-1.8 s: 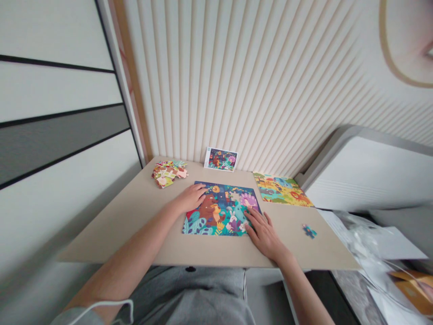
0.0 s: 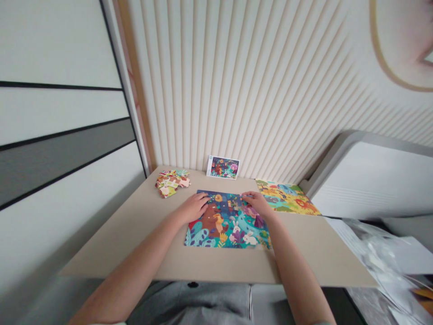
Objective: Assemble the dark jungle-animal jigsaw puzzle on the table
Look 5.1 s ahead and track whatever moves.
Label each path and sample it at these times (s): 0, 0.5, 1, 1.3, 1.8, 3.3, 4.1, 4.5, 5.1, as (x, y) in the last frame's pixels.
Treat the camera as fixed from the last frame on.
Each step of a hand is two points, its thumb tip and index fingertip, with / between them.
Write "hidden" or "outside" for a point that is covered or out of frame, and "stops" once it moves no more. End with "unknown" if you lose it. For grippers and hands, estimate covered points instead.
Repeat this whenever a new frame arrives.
dark jungle-animal jigsaw puzzle: (227, 218) (227, 218) (227, 218) (227, 218) (227, 218) (225, 219) (226, 219) (226, 226) (231, 235)
single teal jigsaw piece: (245, 200) (251, 206) (247, 204) (245, 204) hidden hidden hidden hidden hidden
left hand: (207, 205)/(212, 200) (207, 205)/(212, 200) (208, 205)/(212, 200) (208, 205)/(212, 200) (207, 205)/(212, 200) (220, 221)/(223, 208) (220, 223)/(225, 207) (217, 230)/(225, 212) (221, 240)/(230, 220)

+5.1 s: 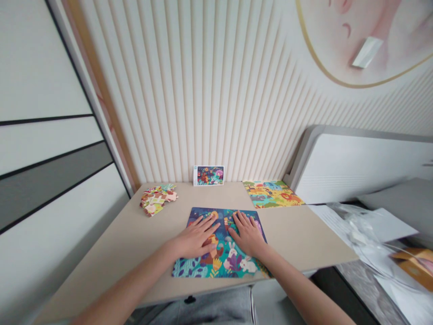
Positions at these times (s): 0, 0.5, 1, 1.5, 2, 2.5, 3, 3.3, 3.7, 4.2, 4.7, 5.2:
dark jungle-animal jigsaw puzzle: (223, 240) (238, 240) (249, 242) (260, 242) (276, 238) (289, 235) (297, 234) (298, 233) (298, 233) (299, 232) (274, 204) (274, 204)
left hand: (214, 248)/(221, 225) (232, 247)/(235, 225) (223, 251)/(232, 229) (234, 250)/(240, 229) (234, 246)/(241, 229) (234, 246)/(240, 232) unknown
right hand: (230, 229)/(233, 215) (244, 230)/(244, 215) (255, 230)/(252, 214) (252, 244)/(249, 225) (268, 245)/(263, 227) (283, 242)/(276, 226) (290, 240)/(283, 225) (288, 237)/(282, 224) unknown

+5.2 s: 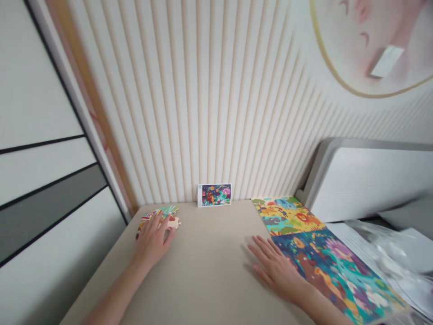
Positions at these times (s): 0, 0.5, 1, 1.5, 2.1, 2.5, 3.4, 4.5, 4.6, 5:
pile of loose yellow-green and pink jigsaw pieces: (160, 222) (163, 222) (159, 226) (183, 238) (202, 249) (202, 249) (202, 248) (198, 238) stops
left hand: (173, 229)/(173, 216) (162, 226)/(159, 215) (159, 223)/(159, 215) (187, 233)/(192, 223) (200, 247)/(202, 227) (196, 238)/(201, 228) (205, 266)/(213, 237) (190, 233)/(192, 231) (189, 234)/(191, 232) (184, 231)/(186, 231)
right hand: (257, 268)/(248, 246) (180, 218)/(182, 209) (163, 219)/(164, 212) (191, 229)/(189, 220) (216, 236)/(214, 239) (220, 255)/(217, 230) (219, 228)/(219, 227) (220, 234)/(219, 227) (219, 237)/(217, 225) (219, 240)/(218, 228)

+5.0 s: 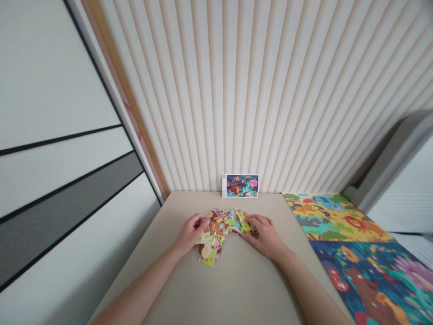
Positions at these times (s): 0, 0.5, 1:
left hand: (208, 220)/(210, 219) (216, 239)/(219, 222) (214, 237)/(219, 223)
right hand: (244, 234)/(243, 221) (246, 232)/(243, 216) (257, 225)/(252, 216)

